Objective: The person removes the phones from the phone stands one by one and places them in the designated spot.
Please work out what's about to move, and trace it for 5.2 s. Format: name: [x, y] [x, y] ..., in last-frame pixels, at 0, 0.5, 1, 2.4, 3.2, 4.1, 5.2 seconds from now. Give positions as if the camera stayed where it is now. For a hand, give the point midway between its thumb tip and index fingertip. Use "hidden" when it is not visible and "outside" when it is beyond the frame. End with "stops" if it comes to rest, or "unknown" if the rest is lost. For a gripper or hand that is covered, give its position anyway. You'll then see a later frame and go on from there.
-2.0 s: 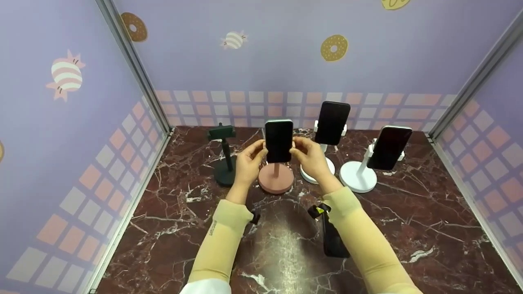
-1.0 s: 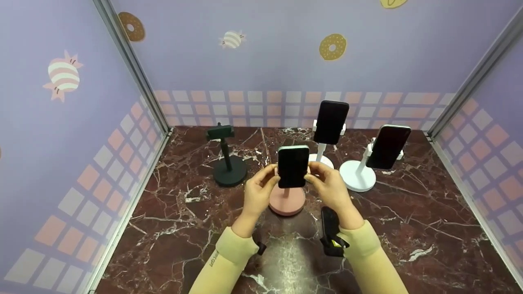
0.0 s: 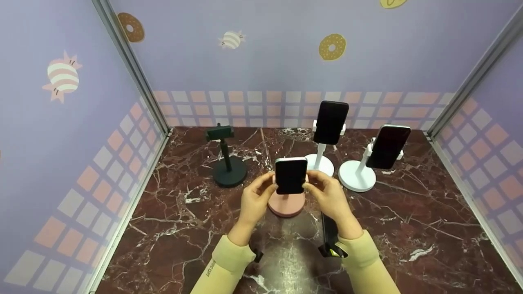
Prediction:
phone with pale green edges: [291, 176] [291, 176] [290, 176] [282, 175] [277, 174] [276, 173] hidden
right hand: [300, 176] [300, 176] [299, 173] [268, 165] [270, 166] [274, 160] [276, 160]

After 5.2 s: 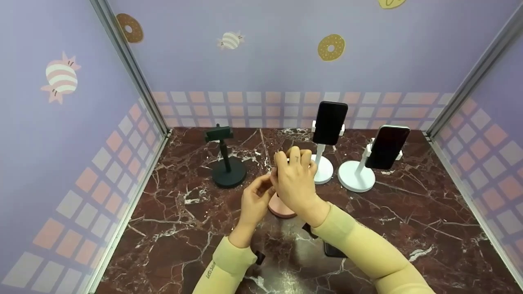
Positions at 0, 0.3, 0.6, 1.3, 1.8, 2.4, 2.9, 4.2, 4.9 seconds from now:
phone with pale green edges: hidden hidden hidden [280, 194] [281, 179] [282, 178] [281, 178] [282, 175] [284, 172]

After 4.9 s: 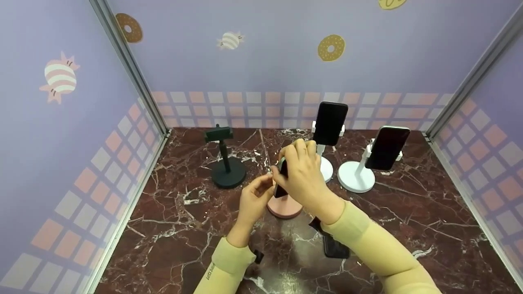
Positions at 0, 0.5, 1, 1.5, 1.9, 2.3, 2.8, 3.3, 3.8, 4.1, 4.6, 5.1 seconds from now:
phone with pale green edges: [284, 172] [286, 170] [288, 168] [295, 166] [302, 166] [308, 168] [314, 171] [321, 175] [328, 183] [333, 189] [342, 201] [352, 213]
left hand: [272, 178] [273, 178] [273, 179] [274, 179] [273, 178] [273, 178] [273, 178] [273, 183] [271, 178] [273, 176] [280, 173] [283, 172]
right hand: [277, 158] [277, 156] [281, 152] [288, 147] [294, 148] [301, 152] [308, 154] [314, 159] [323, 166] [326, 171] [338, 179] [345, 186]

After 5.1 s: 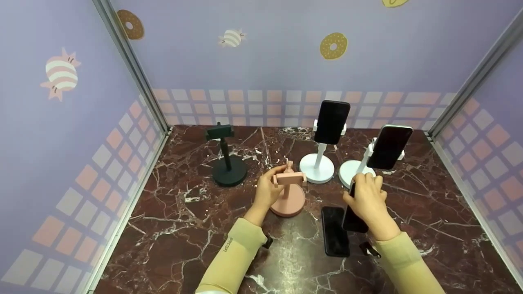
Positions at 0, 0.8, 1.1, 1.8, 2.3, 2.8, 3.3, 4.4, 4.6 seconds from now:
pink phone stand: [288, 192] [287, 192] [287, 192] [285, 187] [276, 168] [266, 160] stops
phone with pale green edges: [353, 212] [361, 225] [362, 229] [360, 232] stops
left hand: [284, 170] [284, 171] [283, 171] [281, 166] [269, 149] [261, 141] stops
right hand: [346, 185] [349, 200] [348, 205] [345, 208] stops

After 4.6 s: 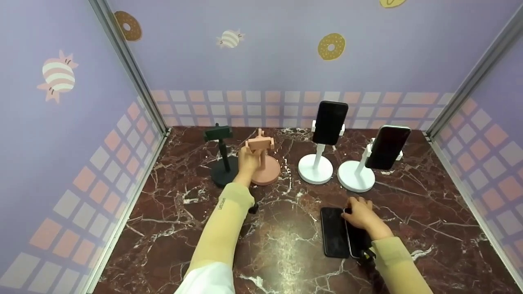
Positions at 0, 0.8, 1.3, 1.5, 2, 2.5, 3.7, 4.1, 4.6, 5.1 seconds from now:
left hand: [256, 142] [258, 143] [257, 144] [256, 147] [261, 158] [283, 156] [306, 124] [310, 121] stops
right hand: [341, 208] [341, 208] [341, 208] [342, 207] [342, 193] [339, 173] [339, 130] [339, 125] stops

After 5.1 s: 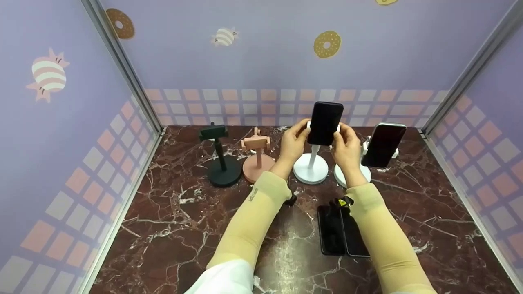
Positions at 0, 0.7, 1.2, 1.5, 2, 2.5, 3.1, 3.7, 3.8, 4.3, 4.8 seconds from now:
white phone stand: [314, 155] [309, 171] [298, 188] [294, 192] stops
black phone: [325, 124] [320, 137] [309, 153] [304, 160] [303, 167] stops
left hand: [307, 121] [301, 135] [290, 152] [284, 159] [283, 165] stops
right hand: [333, 125] [329, 137] [319, 154] [314, 159] [313, 165] [314, 165] [317, 154] [305, 148] [302, 147] [288, 148] [280, 151]

